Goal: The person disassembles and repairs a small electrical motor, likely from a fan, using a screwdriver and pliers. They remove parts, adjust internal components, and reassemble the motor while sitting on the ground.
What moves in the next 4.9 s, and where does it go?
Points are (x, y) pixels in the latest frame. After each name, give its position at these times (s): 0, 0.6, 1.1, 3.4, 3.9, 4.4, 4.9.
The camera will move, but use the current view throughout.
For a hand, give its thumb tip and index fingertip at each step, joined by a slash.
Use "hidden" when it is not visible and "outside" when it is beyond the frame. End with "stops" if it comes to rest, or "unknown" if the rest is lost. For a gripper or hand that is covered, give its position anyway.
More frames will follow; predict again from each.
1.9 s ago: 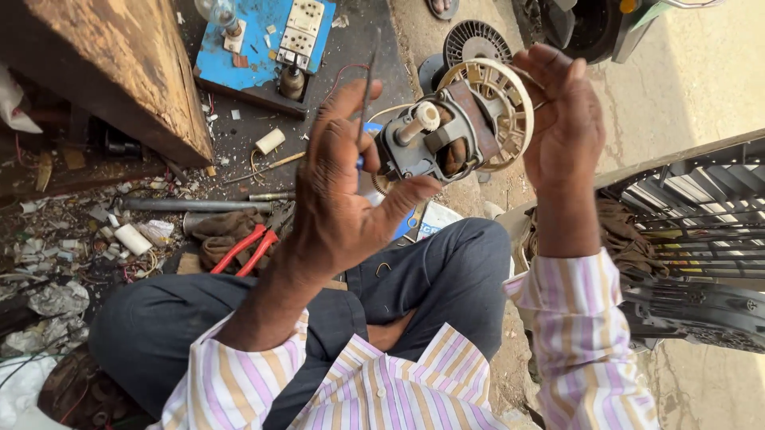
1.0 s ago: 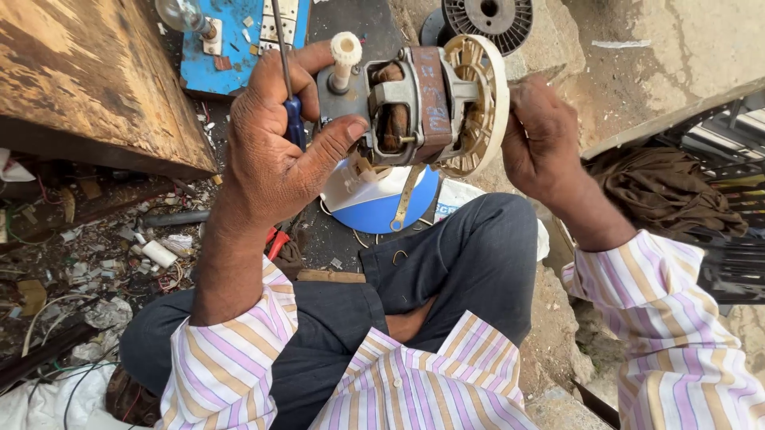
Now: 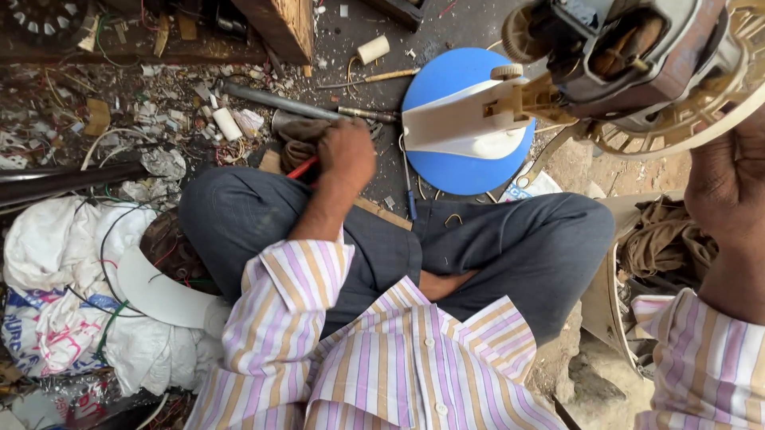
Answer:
table fan with exposed motor and blue base: (586, 84) (595, 57) (601, 78) hidden hidden (496, 68) (501, 77)
cream power cord: (423, 191) (423, 191) (423, 191) (448, 187) (415, 138) (420, 171) (409, 171)
left hand: (364, 147)/(356, 141) (355, 124)/(345, 109) (372, 109)/(367, 103) (419, 166)/(418, 145) (433, 170)/(424, 157) (466, 202)/(464, 199) (456, 205)/(447, 181)
right hand: (701, 111)/(678, 95) (680, 130)/(653, 150) (697, 136)/(672, 149) unknown

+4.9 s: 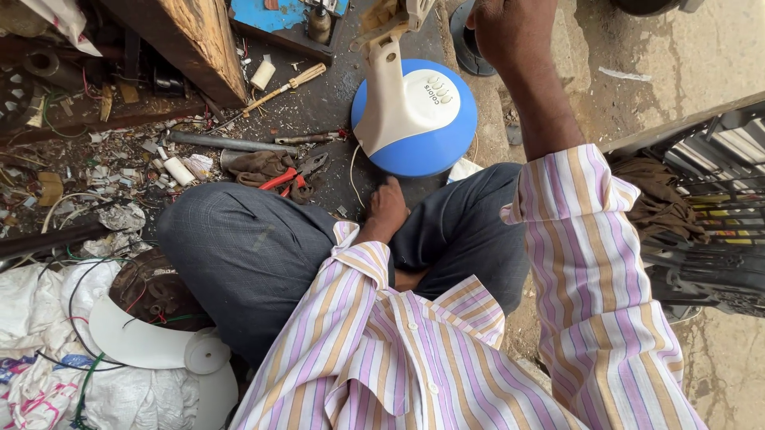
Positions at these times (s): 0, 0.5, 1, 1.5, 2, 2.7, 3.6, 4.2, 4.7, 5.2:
table fan with exposed motor and blue base: (397, 72) (404, 69) (415, 60) (439, 34) (430, 52) (489, 18) (477, 75) (496, 36) (515, 15) (518, 2)
cream power cord: (354, 179) (355, 170) (348, 179) (365, 199) (319, 164) (288, 54) stops
left hand: (403, 200)/(390, 182) (392, 186)/(393, 190) (372, 225)/(376, 229) (355, 218)/(354, 214) (335, 210)/(332, 211) (461, 126)/(422, 46) (428, 135)/(412, 71) (436, 35)/outside (496, 2)/outside outside
right hand: outside/(474, 13) outside/(469, 10) outside (546, 1)/(525, 30) (539, 13)/(511, 40) (548, 66)/(540, 88) (578, 77)/(569, 79) (562, 86)/(564, 87) (556, 74)/(557, 79) (583, 65)/(560, 90)

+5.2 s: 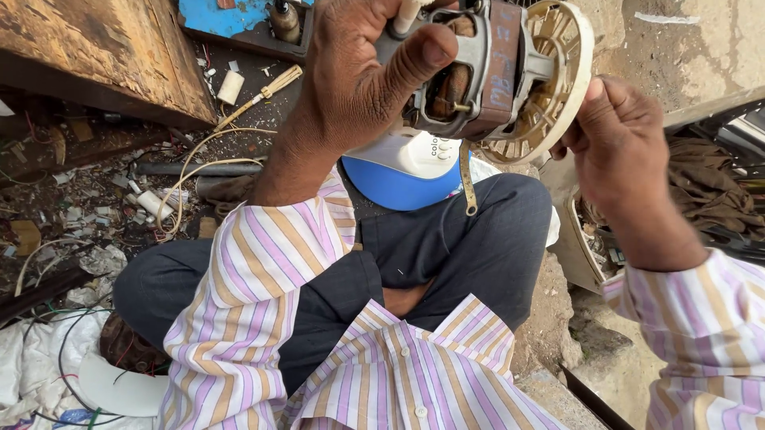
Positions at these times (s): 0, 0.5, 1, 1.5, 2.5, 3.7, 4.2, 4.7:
table fan with exposed motor and blue base: (472, 84) (482, 79) (456, 87) (429, 111) (503, 81) (513, 98) (510, 102) (508, 106)
red-handled pliers: hidden hidden hidden hidden (349, 243) (585, 164) (608, 152) (585, 176)
left hand: (436, 63)/(428, 29) (409, 49)/(434, 18) (315, 59)/(309, 71) (292, 184)/(293, 173) (403, 198)/(373, 124) (501, 123)/outside unknown
right hand: (589, 90)/(562, 118) (573, 94)/(556, 117) (580, 121)/(555, 136) (593, 124)/(598, 110) (386, 302)/(369, 277) (609, 208)/(599, 170) (635, 178)/(645, 149) (602, 219)/(609, 201)

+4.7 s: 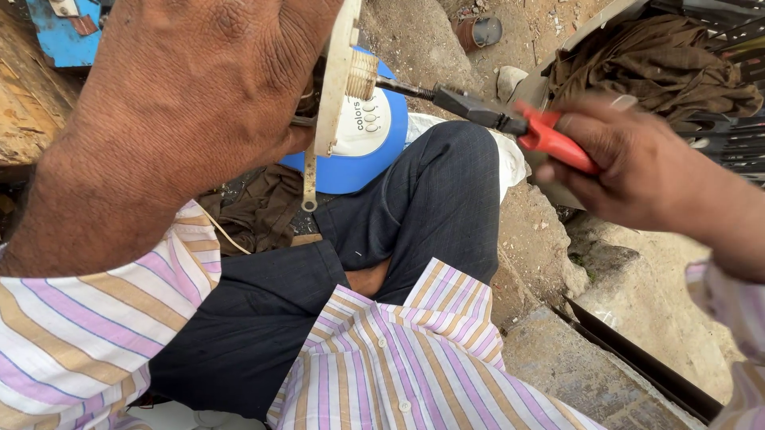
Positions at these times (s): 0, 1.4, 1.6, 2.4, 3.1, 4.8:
table fan with exposed motor and blue base: (335, 96) hidden hidden (314, 100) (309, 95) (309, 110)
red-handled pliers: (520, 124) (512, 99) (506, 131) (500, 134) (499, 93) (518, 111)
right hand: (538, 179)/(545, 153) (578, 158)/(562, 122) (549, 181)/(543, 167) (533, 188)/(515, 176) (558, 151)/(569, 114) (533, 181)/(540, 160)

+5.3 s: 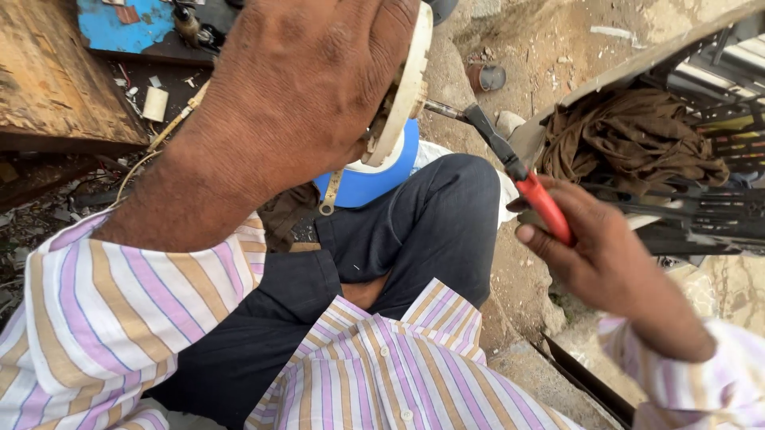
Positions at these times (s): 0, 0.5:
red-handled pliers: (520, 173) (470, 146)
left hand: (359, 31)/outside (370, 57)/outside
right hand: (529, 239)/(532, 215) (468, 228)/(454, 218)

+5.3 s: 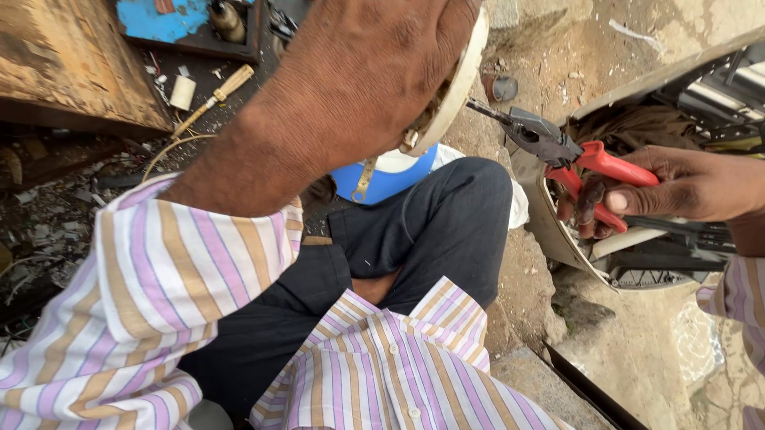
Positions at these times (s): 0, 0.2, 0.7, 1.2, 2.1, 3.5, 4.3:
table fan with exposed motor and blue base: (418, 107) (416, 109) (382, 66) (373, 84) (396, 80) (395, 84) (424, 69)
red-handled pliers: (571, 158) (624, 151) (312, 197) (302, 232) (302, 232) (302, 232) hidden
small brown rag: hidden hidden (224, 214) (212, 198) (186, 215) stops
left hand: (429, 52)/outside (417, 63)/outside (172, 132)/(164, 112) (270, 196)/(272, 186) (327, 170)/(247, 18) (313, 143)/(292, 12) (299, 131)/(260, 63)
right hand: (598, 211)/(588, 218) (635, 209)/(623, 187) (325, 231)/(328, 209) (430, 175)/(437, 155) (516, 21)/(502, 31) (506, 63)/(507, 109) (538, 62)/(512, 39)

